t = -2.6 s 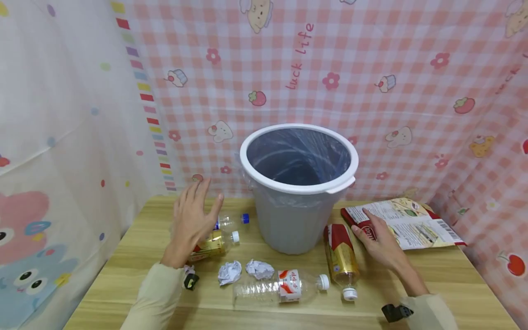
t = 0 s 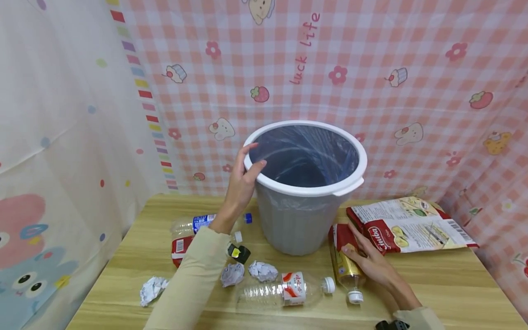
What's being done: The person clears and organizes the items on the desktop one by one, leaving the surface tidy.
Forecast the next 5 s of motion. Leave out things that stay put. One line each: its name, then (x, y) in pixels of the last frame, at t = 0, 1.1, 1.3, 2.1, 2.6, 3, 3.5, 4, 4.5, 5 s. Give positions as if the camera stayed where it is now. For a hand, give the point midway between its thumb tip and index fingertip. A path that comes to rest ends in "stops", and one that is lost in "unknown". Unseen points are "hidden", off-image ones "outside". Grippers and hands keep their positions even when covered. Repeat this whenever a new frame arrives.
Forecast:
red and gold plastic bottle: (346, 259) (346, 258) (348, 255) (355, 244) (362, 234) (366, 225) (377, 210) (384, 193) (393, 176) (391, 157)
right hand: (341, 230) (342, 229) (344, 227) (353, 217) (362, 206) (367, 196) (381, 182) (389, 167) (400, 151) (399, 129)

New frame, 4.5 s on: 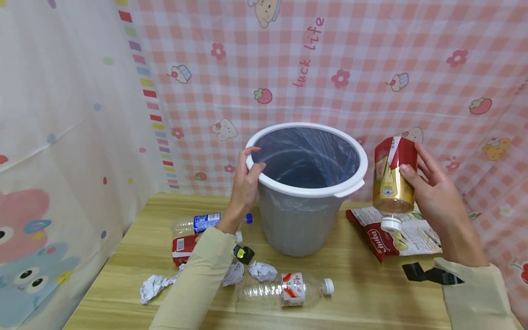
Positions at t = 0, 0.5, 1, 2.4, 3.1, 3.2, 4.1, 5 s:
red and gold plastic bottle: (394, 179) (393, 159) (372, 147) (321, 146) (317, 154) (317, 155) (321, 159) (320, 167)
right hand: (401, 154) (401, 133) (378, 120) (321, 123) (313, 133) (312, 134) (314, 137) (320, 136)

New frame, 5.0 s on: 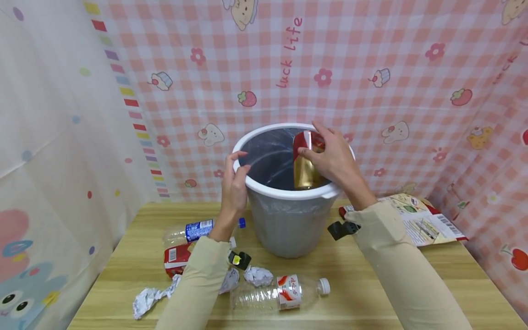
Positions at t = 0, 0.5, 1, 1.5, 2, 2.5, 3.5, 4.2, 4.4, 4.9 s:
right hand: (305, 136) (312, 128) (334, 129) (352, 140) (374, 160) (394, 178) (421, 211) (425, 223) (422, 226) (412, 223)

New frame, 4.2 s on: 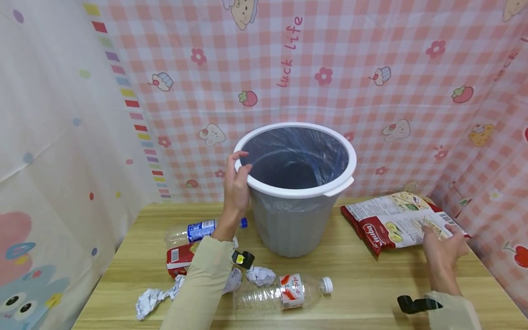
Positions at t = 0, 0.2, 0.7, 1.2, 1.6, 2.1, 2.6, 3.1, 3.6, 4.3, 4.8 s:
red and white chip bag: (401, 220) (401, 220) (401, 220) (402, 219) (402, 217) (401, 216) (396, 212) (395, 211) (393, 206) (395, 198) (399, 191)
right hand: (427, 222) (424, 224) (414, 221) (407, 217) (403, 213) (401, 213) (397, 214) (393, 211) (386, 207) (380, 199) (383, 191)

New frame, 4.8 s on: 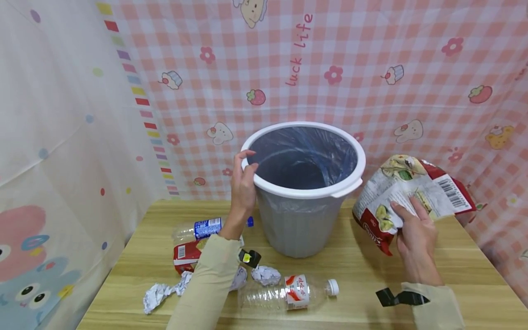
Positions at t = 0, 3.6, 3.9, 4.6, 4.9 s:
red and white chip bag: (411, 195) hidden (442, 110) (395, 111) (376, 112)
left hand: (254, 158) (254, 159) (267, 152) stops

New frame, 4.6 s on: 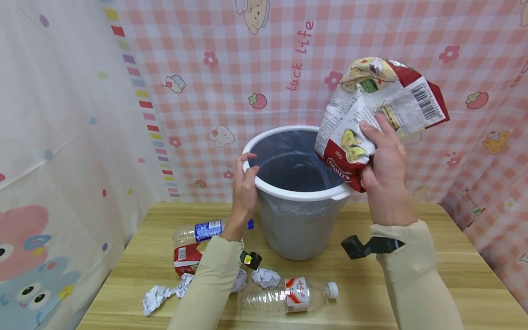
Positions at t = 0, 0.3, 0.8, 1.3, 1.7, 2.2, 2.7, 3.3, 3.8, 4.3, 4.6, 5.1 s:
red and white chip bag: (374, 115) (357, 117) (336, 124) (330, 127) (324, 129) (313, 135) (310, 138) (308, 142) (304, 149) (303, 155) (296, 175) (296, 175)
right hand: (361, 116) (345, 117) (327, 121) (320, 124) (316, 128) (309, 132) (307, 134) (305, 137) (304, 138) (302, 140) (303, 139) (308, 135)

